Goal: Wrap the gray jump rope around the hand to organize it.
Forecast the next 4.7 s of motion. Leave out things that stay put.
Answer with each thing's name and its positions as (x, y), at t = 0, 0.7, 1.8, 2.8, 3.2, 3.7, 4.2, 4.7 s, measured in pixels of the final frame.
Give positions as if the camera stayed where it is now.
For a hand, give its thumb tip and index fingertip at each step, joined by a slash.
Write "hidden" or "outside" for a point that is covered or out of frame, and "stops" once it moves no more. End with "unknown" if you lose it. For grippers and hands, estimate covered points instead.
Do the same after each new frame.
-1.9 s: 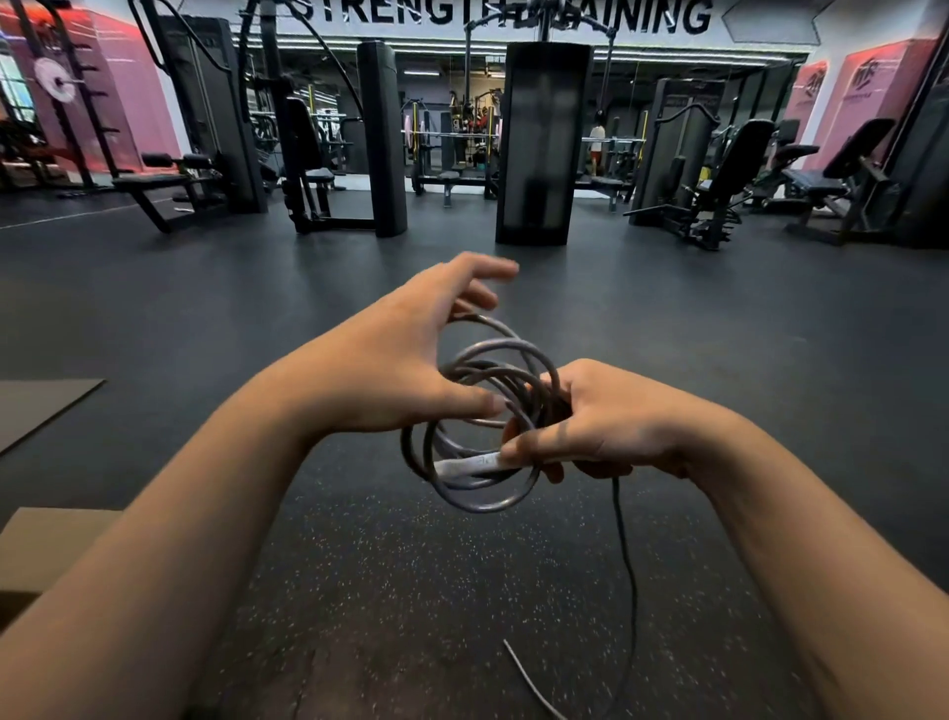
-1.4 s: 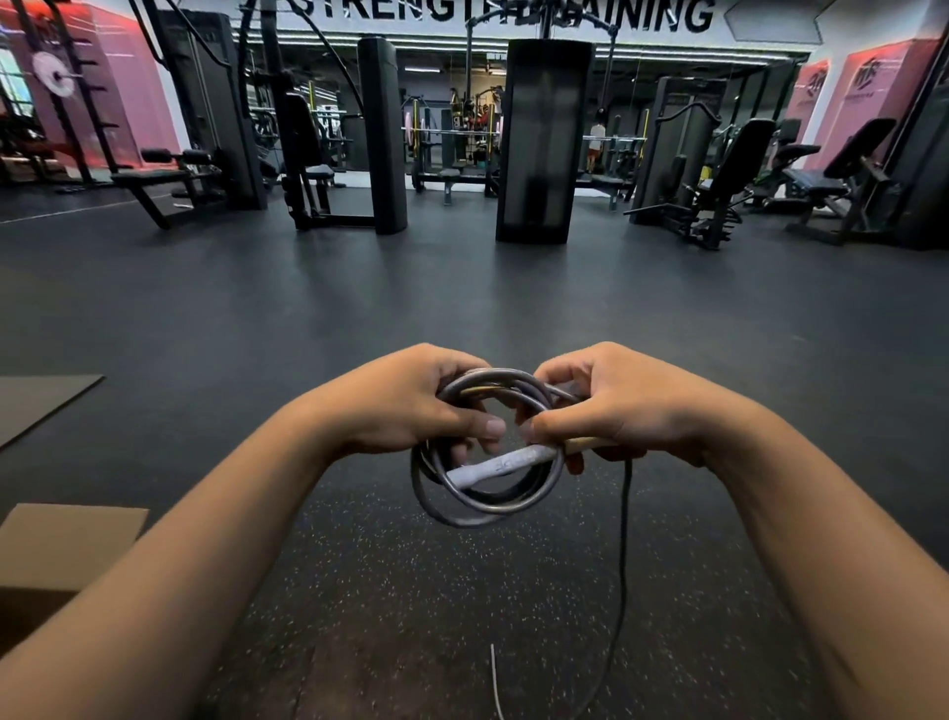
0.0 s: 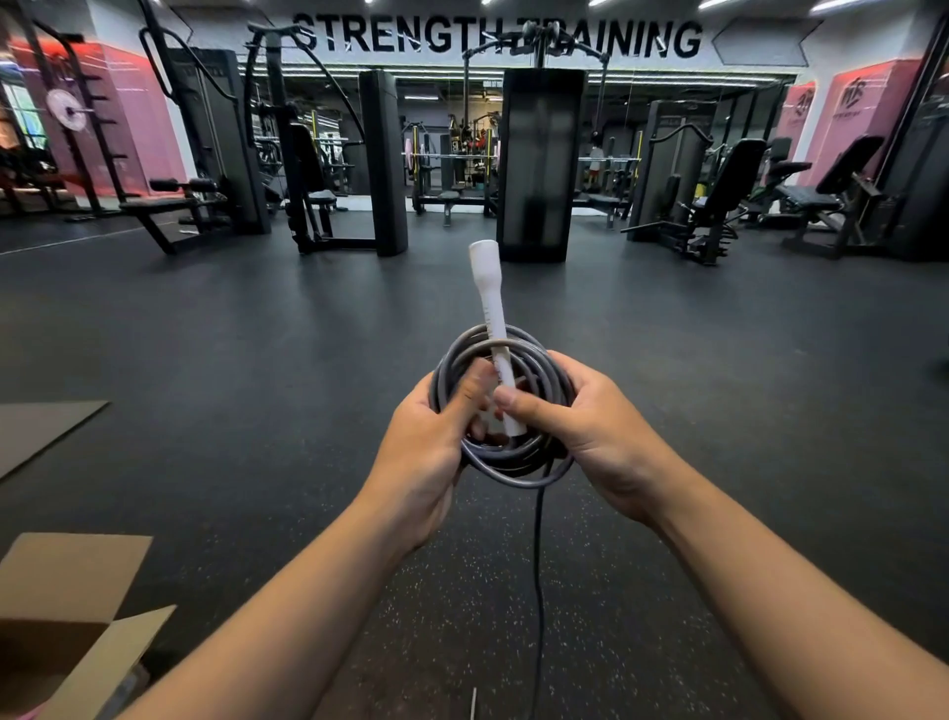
gray jump rope with white handle: (503, 404) (508, 474) (471, 335) (476, 395) (485, 428) (482, 495) (510, 509) (497, 417)
left hand: (496, 370)/(500, 379) (515, 464)/(511, 320) (442, 319)/(471, 344) (472, 414)/(458, 366) (515, 415)/(491, 381) (507, 507)/(516, 472) (547, 523)/(534, 478) (511, 389)/(501, 380)
right hand: (497, 396)/(495, 369) (495, 448)/(496, 441) (481, 382)/(463, 390) (499, 441)/(503, 440) (513, 464)/(523, 468) (532, 496)/(526, 485) (511, 452)/(550, 414) (511, 405)/(524, 390)

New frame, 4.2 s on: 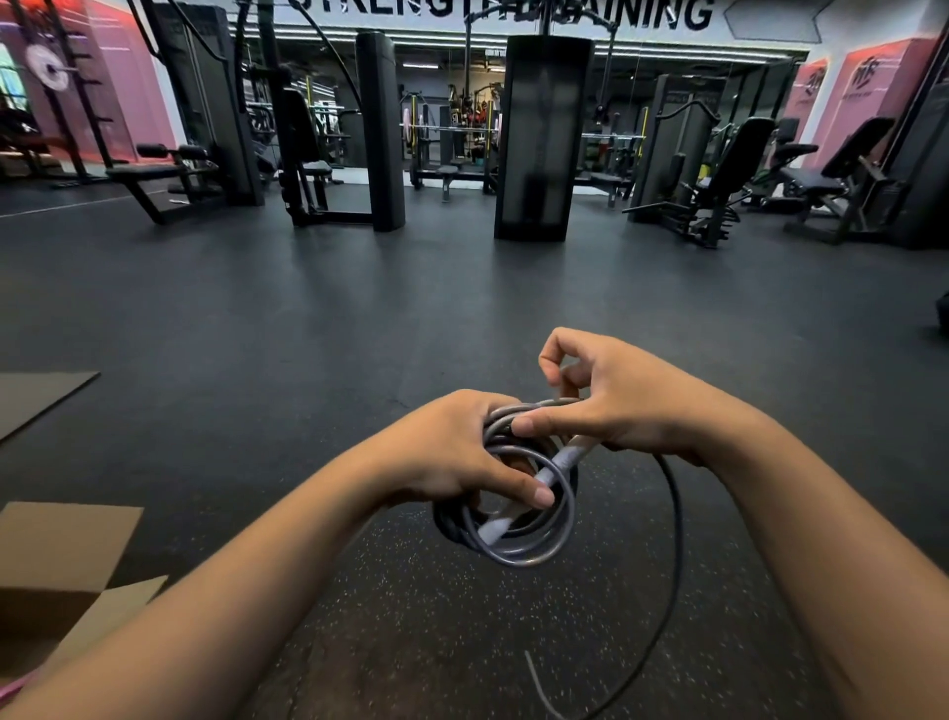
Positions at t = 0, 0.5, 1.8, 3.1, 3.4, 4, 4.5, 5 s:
gray jump rope with white handle: (509, 484) (497, 390) (513, 512) (499, 335) (489, 418) (485, 468) (508, 373) (506, 380)
left hand: (546, 499)/(534, 454) (513, 361)/(502, 352) (523, 505)/(498, 491) (492, 344)/(468, 330) (505, 405)/(491, 264) (510, 491)/(505, 456) (525, 344)/(518, 347) (508, 345)/(513, 360)
right hand: (511, 426)/(552, 388) (512, 377)/(525, 363) (492, 470)/(503, 405) (486, 376)/(484, 389) (506, 449)/(521, 449) (505, 437)/(539, 416) (522, 351)/(521, 349) (502, 378)/(507, 344)

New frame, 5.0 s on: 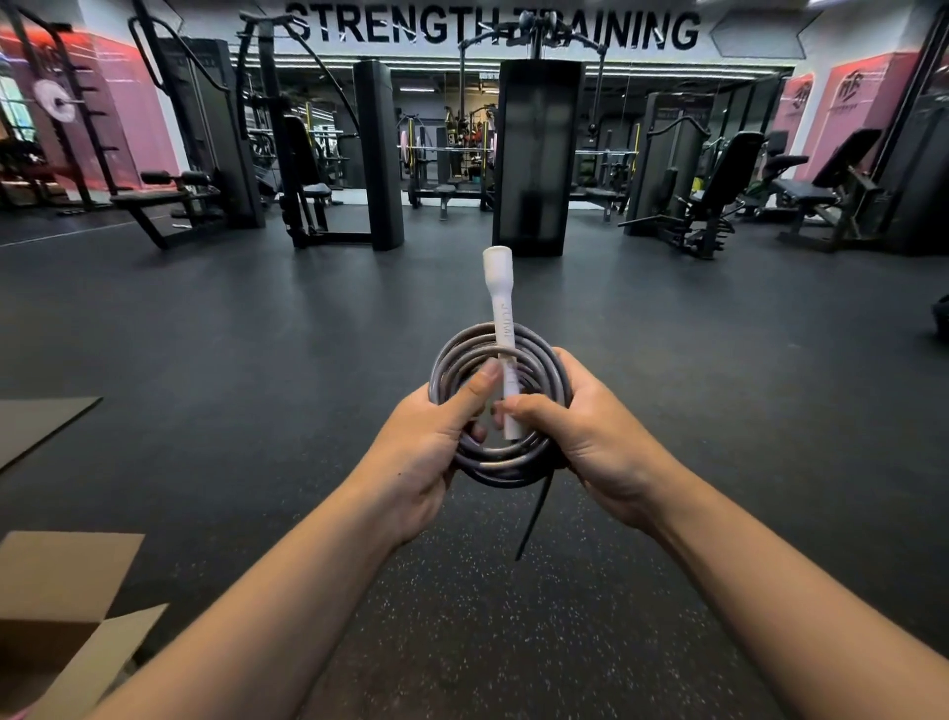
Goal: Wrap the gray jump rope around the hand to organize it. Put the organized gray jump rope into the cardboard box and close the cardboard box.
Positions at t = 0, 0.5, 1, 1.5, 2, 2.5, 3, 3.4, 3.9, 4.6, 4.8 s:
gray jump rope with white handle: (501, 402) (512, 470) (500, 448) (244, 470) outside outside outside outside outside stops
cardboard box: (52, 638) (52, 638) (52, 638) (52, 638) (52, 638) (52, 638) (52, 638) (52, 638) (52, 638) outside outside
left hand: (502, 369)/(508, 382) (490, 433)/(479, 305) (487, 437)/(491, 411) (240, 439)/(224, 413) outside outside outside outside outside outside outside
right hand: (496, 401)/(502, 366) (509, 451)/(495, 432) (492, 402)/(501, 378) (289, 434)/(295, 410) outside outside outside outside outside (6, 597)/(31, 554) outside

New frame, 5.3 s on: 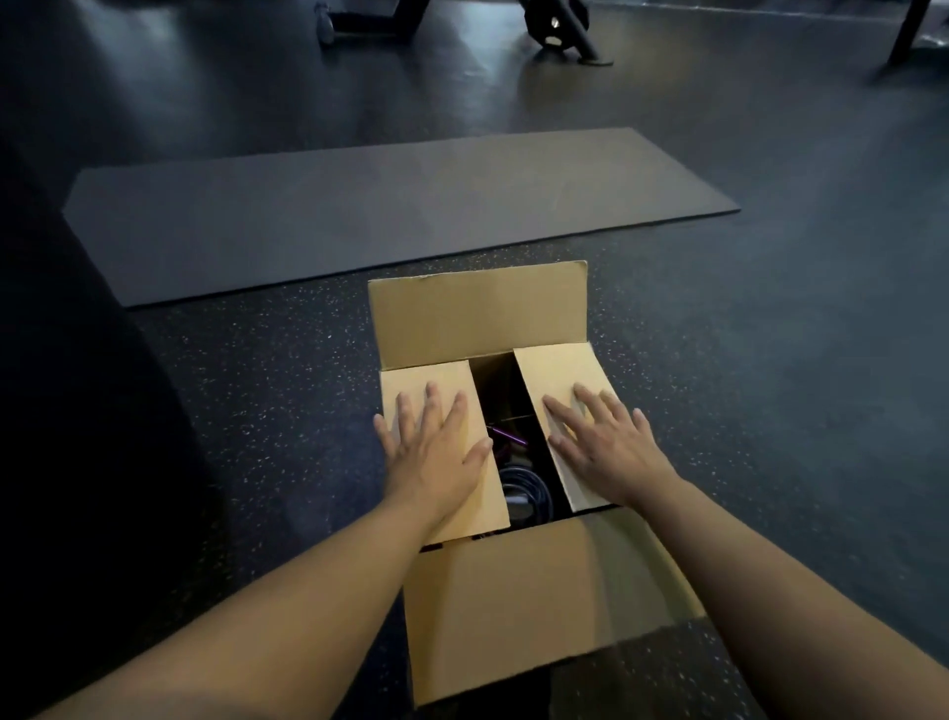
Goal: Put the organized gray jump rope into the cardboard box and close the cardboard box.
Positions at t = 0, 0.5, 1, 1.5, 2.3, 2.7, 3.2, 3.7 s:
cardboard box: (509, 468) (504, 473) (507, 462) (522, 484) (518, 469) (505, 456) (507, 448) (514, 451)
left hand: (485, 432)/(459, 384) (483, 448)/(453, 394) (493, 398)/(457, 349) (468, 308)/(435, 265) (502, 378)/(496, 390) (502, 439)/(491, 394) stops
right hand: (552, 433)/(548, 392) (549, 446)/(547, 398) (551, 441)/(547, 390) (575, 606)/(547, 510) (539, 430)/(543, 376) (526, 433)/(518, 386) (525, 432)/(513, 386) (527, 433)/(512, 403)

